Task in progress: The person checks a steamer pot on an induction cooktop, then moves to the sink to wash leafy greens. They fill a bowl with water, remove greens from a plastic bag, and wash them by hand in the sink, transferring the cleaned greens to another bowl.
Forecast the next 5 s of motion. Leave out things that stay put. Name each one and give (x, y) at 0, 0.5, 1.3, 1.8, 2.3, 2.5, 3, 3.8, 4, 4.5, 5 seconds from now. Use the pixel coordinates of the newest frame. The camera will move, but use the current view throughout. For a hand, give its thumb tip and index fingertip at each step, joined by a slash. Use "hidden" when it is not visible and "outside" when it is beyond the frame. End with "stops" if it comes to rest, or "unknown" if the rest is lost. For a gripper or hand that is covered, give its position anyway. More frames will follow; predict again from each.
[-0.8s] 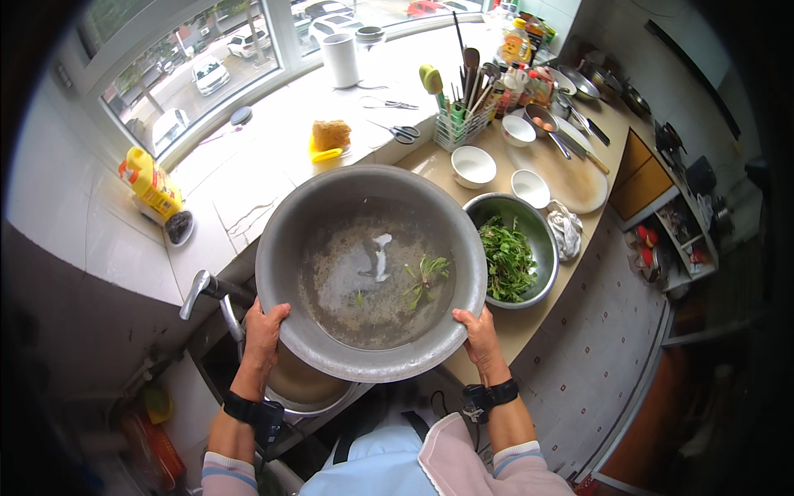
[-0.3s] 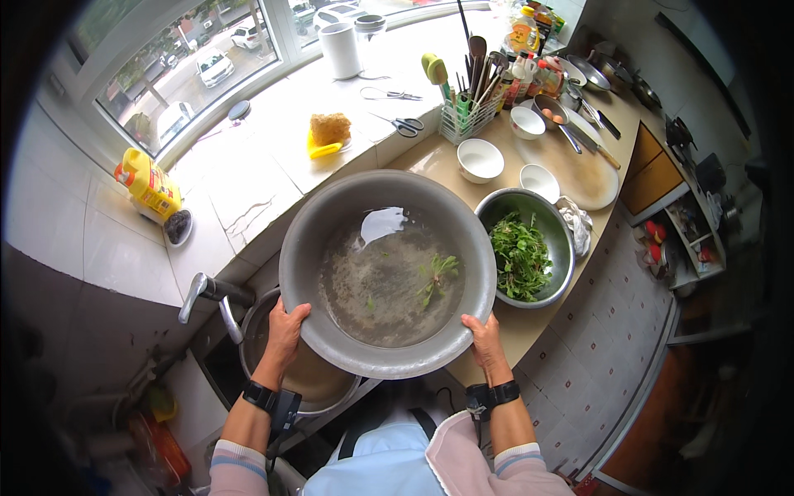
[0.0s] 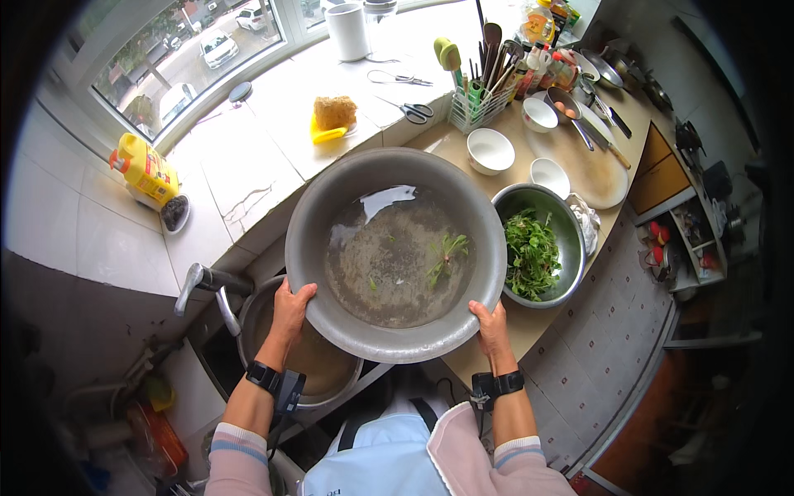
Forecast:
large grey metal basin: (396, 255) (403, 242) (402, 231) stops
small leafy sprig with stems: (448, 257) (450, 245) (447, 233) (404, 244) hidden hidden hidden hidden hidden hidden hidden
tiny green sprig: hidden hidden hidden hidden (322, 333) (327, 333) (290, 343) (435, 260) (430, 278) (485, 231) hidden
left hand: (314, 286)/(311, 271) (322, 266)/(320, 253) (322, 243)/(317, 231) (297, 297)/(290, 280) (305, 344)/(304, 334) (326, 343)/(324, 339) (294, 352)/(293, 350) (289, 354)/(288, 337) (292, 360)/(293, 345) (294, 357)/(294, 344) (309, 390)/(309, 377)
right hand: (473, 303)/(475, 288) (477, 294)/(481, 280) (447, 252)/(447, 235) (401, 265)/(407, 264) (543, 231)/(544, 218) (549, 266)/(556, 242) (457, 301)/(450, 290) (445, 268)/(446, 264) (437, 279)/(438, 275) (490, 252)/(489, 246) (528, 238)/(531, 239)

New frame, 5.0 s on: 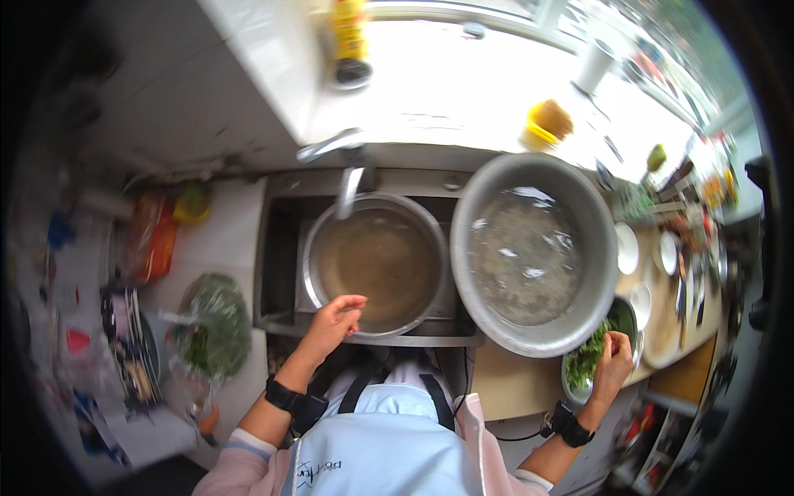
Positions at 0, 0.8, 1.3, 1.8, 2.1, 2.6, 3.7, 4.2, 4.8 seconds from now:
clear plastic bag of greens: (211, 327) (210, 333) (204, 334) (191, 338) (191, 335) (194, 340) (196, 332) stops
large bunch of leafy greens: hidden (219, 344) (209, 336) (202, 328) (205, 320) (174, 338) (319, 172) (367, 241) (377, 251)
left hand: (359, 313)/(366, 302) (196, 381)/(187, 364) (163, 369)/(153, 350) (168, 358)/(157, 343) (164, 360)/(158, 345) (161, 361)/(152, 344) (136, 388)/(123, 374) (259, 329)/(264, 317) (342, 290)/(345, 289)
right hand: (609, 336)/(609, 338) (234, 353)/(206, 315) (217, 321)/(202, 320) (220, 322)/(190, 306) (224, 342)/(188, 325) (177, 322)/(162, 314) (370, 183)/(365, 165) (388, 233)/(387, 221) (394, 251)/(397, 239)

